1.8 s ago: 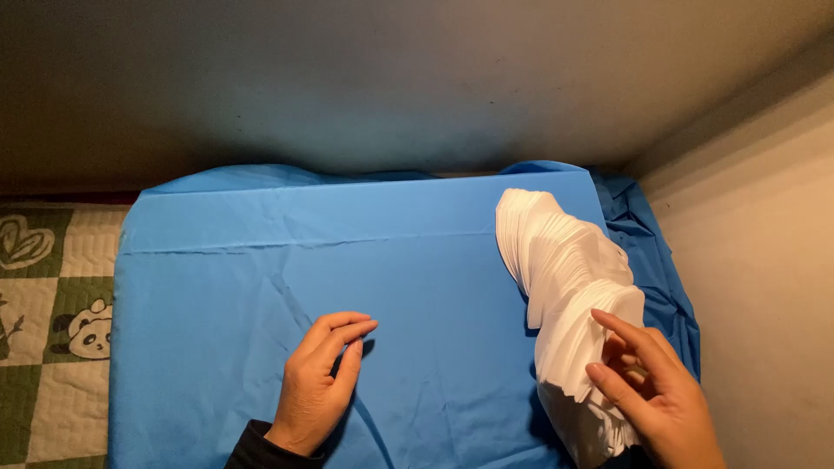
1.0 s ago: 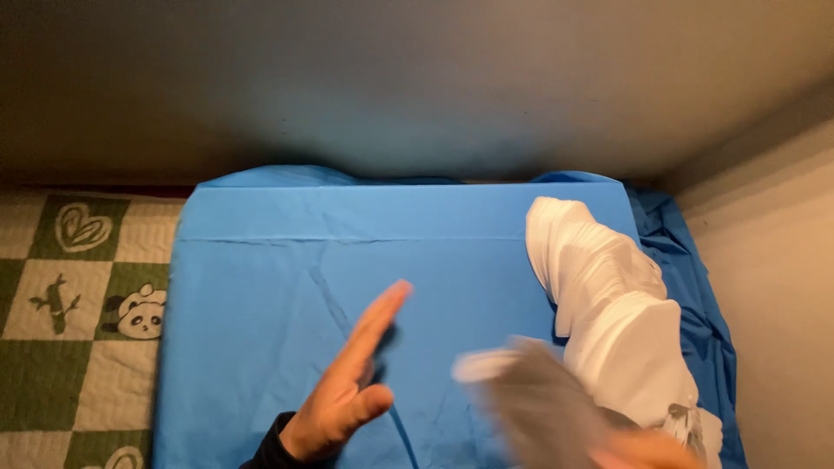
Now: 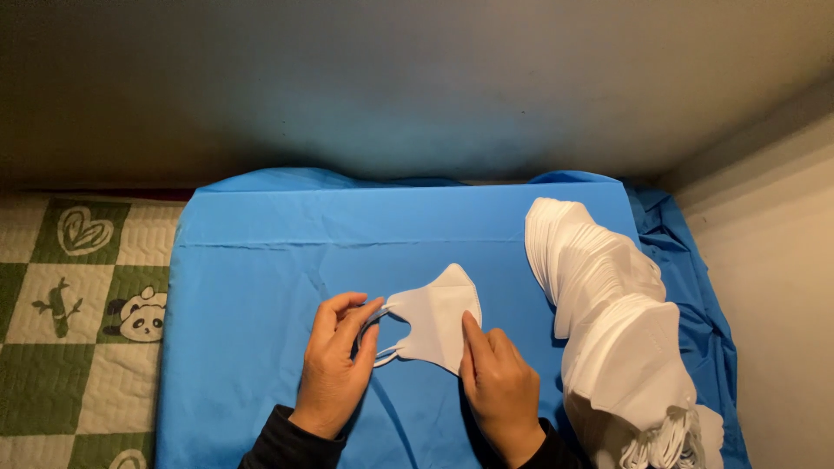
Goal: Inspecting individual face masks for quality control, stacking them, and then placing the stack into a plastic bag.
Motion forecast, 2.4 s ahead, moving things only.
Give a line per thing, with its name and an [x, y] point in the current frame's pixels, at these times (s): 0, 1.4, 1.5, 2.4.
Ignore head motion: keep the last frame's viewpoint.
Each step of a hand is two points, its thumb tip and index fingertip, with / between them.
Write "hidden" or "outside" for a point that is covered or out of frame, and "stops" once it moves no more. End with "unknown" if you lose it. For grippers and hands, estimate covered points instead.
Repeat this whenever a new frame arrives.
white face mask: hidden [640, 355] [646, 356] [538, 408]
left hand: [370, 329]/[378, 301] [394, 374]/[411, 354] [393, 369]/[411, 353] [403, 400]/[409, 312]
right hand: [473, 346]/[468, 316] [568, 388]/[586, 352] [578, 386]/[591, 355] outside/[594, 454]

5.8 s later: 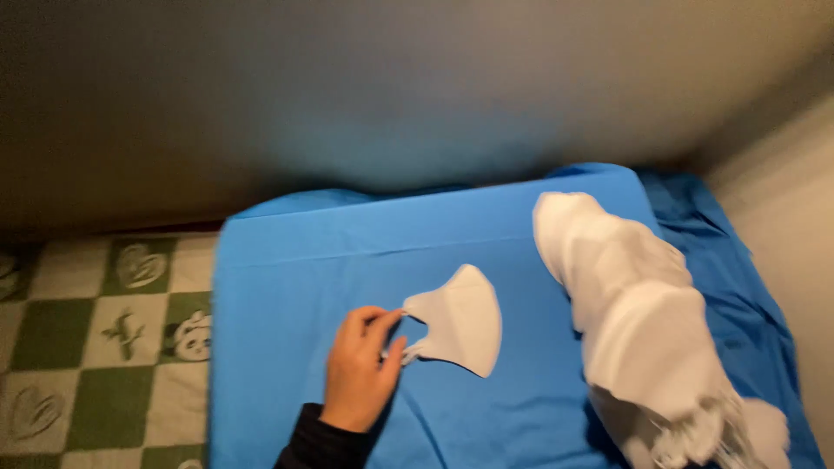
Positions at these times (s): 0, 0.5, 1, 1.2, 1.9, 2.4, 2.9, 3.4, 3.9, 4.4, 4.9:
white face mask: hidden hidden hidden [670, 356] [671, 358] [732, 383] [486, 351] [466, 326] stops
white face mask: hidden hidden hidden hidden hidden hidden hidden hidden hidden [659, 367] [733, 413]
left hand: [401, 340]/[399, 312] [403, 333]/[407, 309] [402, 334]/[406, 313] [400, 334]/[406, 312] [399, 334]/[406, 313] [402, 337]/[408, 312] [434, 361]/[438, 333] [401, 322]/[406, 301] [402, 325]/[399, 296] [397, 321]/[402, 299] [420, 334]/[417, 305]

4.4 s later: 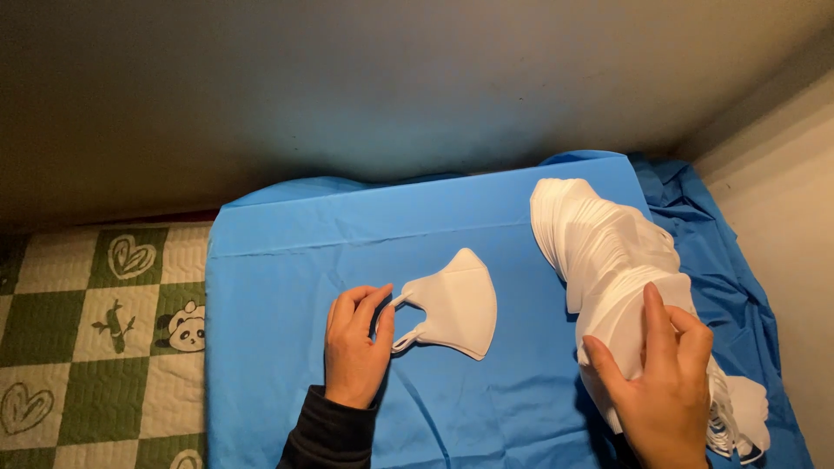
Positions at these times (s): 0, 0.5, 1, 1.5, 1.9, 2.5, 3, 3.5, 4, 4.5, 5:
white face mask: [641, 332] [716, 371] [464, 307] [452, 301] [453, 301] [458, 302] [458, 302] [458, 302] [458, 302] [458, 302] hidden
white face mask: hidden hidden hidden hidden hidden hidden [646, 331] [637, 346] [655, 360] [468, 316] [456, 303]
left hand: [386, 309]/[389, 287] [409, 320]/[404, 291] [410, 336]/[402, 289] [392, 309]/[393, 285] [398, 320]/[402, 290] [388, 310]/[386, 287] [391, 314]/[398, 295] [392, 316]/[402, 297] [389, 316]/[400, 298] [410, 331]/[396, 289] [389, 315]/[390, 288]
right hand: [593, 345]/[652, 290] [713, 410]/[737, 350] [502, 338]/[500, 311] [487, 327]/[484, 302] [487, 326]/[479, 304] [578, 347]/[653, 291] [610, 363]/[630, 305] [624, 371]/[622, 313] [681, 355]/[669, 339] [510, 339]/[506, 308] [493, 322]/[487, 297]

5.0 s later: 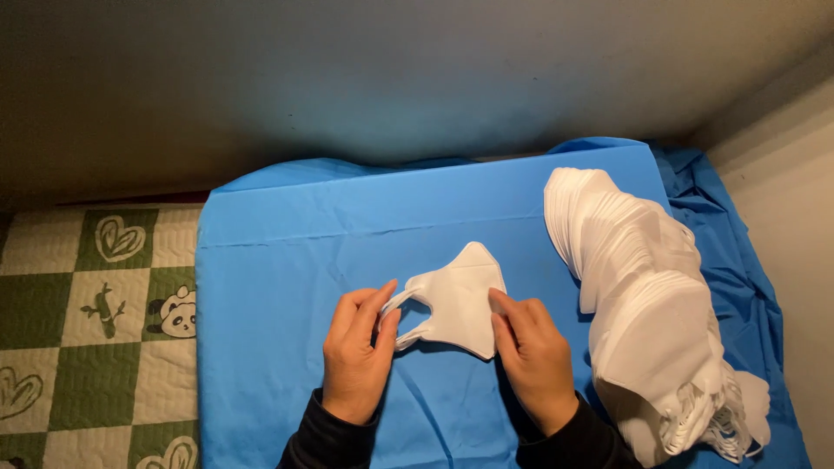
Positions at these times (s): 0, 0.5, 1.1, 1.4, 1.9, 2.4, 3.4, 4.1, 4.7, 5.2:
white face mask: hidden hidden [634, 428] [635, 430] [519, 422] [459, 303] [463, 301] [463, 301] hidden hidden
white face mask: hidden hidden hidden hidden hidden hidden [651, 344] [673, 392] [464, 306] [464, 301]
left hand: [391, 312]/[392, 285] [394, 308]/[391, 282] [395, 310]/[394, 284] [395, 311]/[396, 284] [415, 393]/[449, 317] [394, 319]/[394, 287] [399, 314]/[375, 275] [399, 322]/[382, 284] [393, 324]/[377, 281] [402, 320]/[395, 285]
right hand: [499, 319]/[493, 294] [542, 399]/[536, 372] [625, 436]/[654, 420] [643, 446]/[660, 421] [578, 442]/[574, 411] [498, 322]/[505, 286] [589, 361]/[645, 308] [687, 388]/[660, 373] [504, 328]/[495, 301] [498, 372]/[515, 316]

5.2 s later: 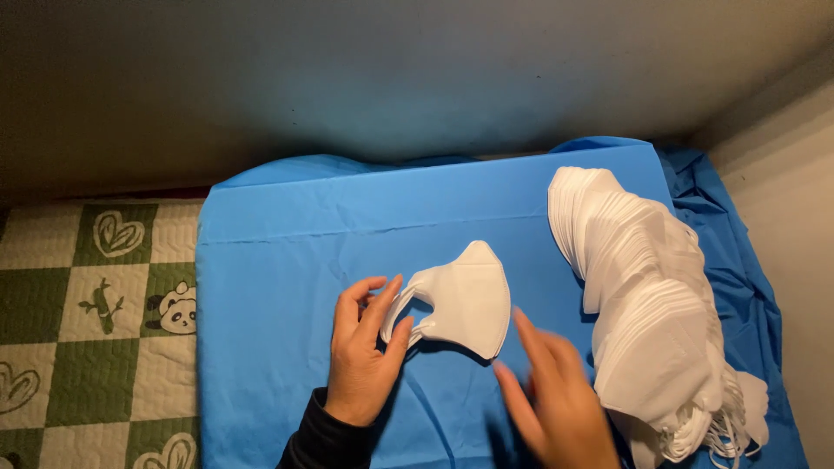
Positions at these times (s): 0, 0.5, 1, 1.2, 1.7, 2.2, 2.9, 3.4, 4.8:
bunch of white face masks: [654, 349] [650, 338] [702, 347] [726, 313] [662, 285] [642, 284] [634, 272] stops
left hand: [405, 318]/[398, 282] [408, 318]/[394, 279] [407, 317]/[395, 278] [407, 319]/[396, 280] [406, 320]/[396, 282] [407, 320]/[400, 281] [408, 318]/[397, 279] [410, 325]/[397, 286] [470, 415]/[477, 345]
right hand: [501, 371]/[519, 315] [618, 346]/[673, 309] [697, 368]/[779, 336] [706, 334]/[768, 291] [572, 325]/[627, 251] [595, 351]/[621, 288] [638, 384]/[682, 351] [602, 318]/[640, 270] [570, 396]/[582, 382]

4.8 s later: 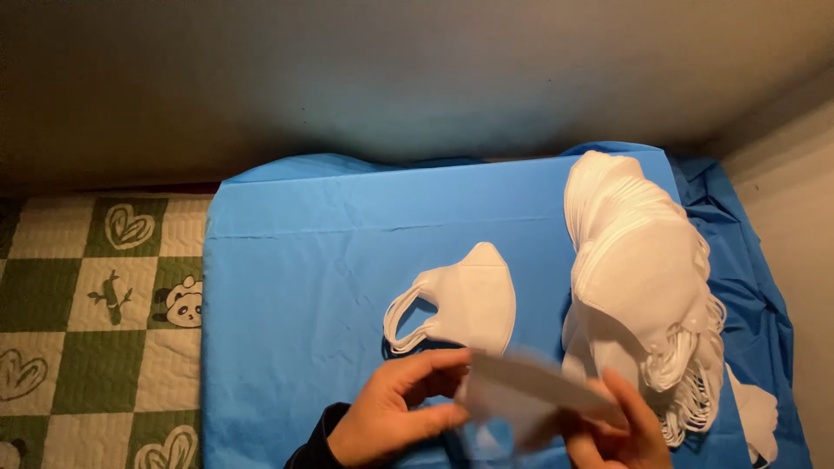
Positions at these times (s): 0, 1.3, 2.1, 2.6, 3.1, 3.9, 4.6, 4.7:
white face mask: [534, 396] [469, 303] [473, 304] [473, 304] [473, 304] hidden hidden hidden
white face mask: hidden hidden hidden [616, 375] [595, 418] [473, 302] [465, 304] [465, 304]
left hand: [469, 420]/[480, 351] [393, 311]/[389, 281] [402, 314]/[398, 283] [399, 315]/[396, 284] [428, 351]/[423, 301] [392, 317]/[394, 291] [396, 316]/[405, 291] [396, 316]/[406, 291]
right hand: [573, 407]/[585, 392] [509, 310]/[514, 280] [569, 379]/[584, 356] [611, 382]/[633, 354] [634, 460]/[626, 439] [514, 320]/[514, 294] [504, 326]/[497, 298] [504, 327]/[497, 296]

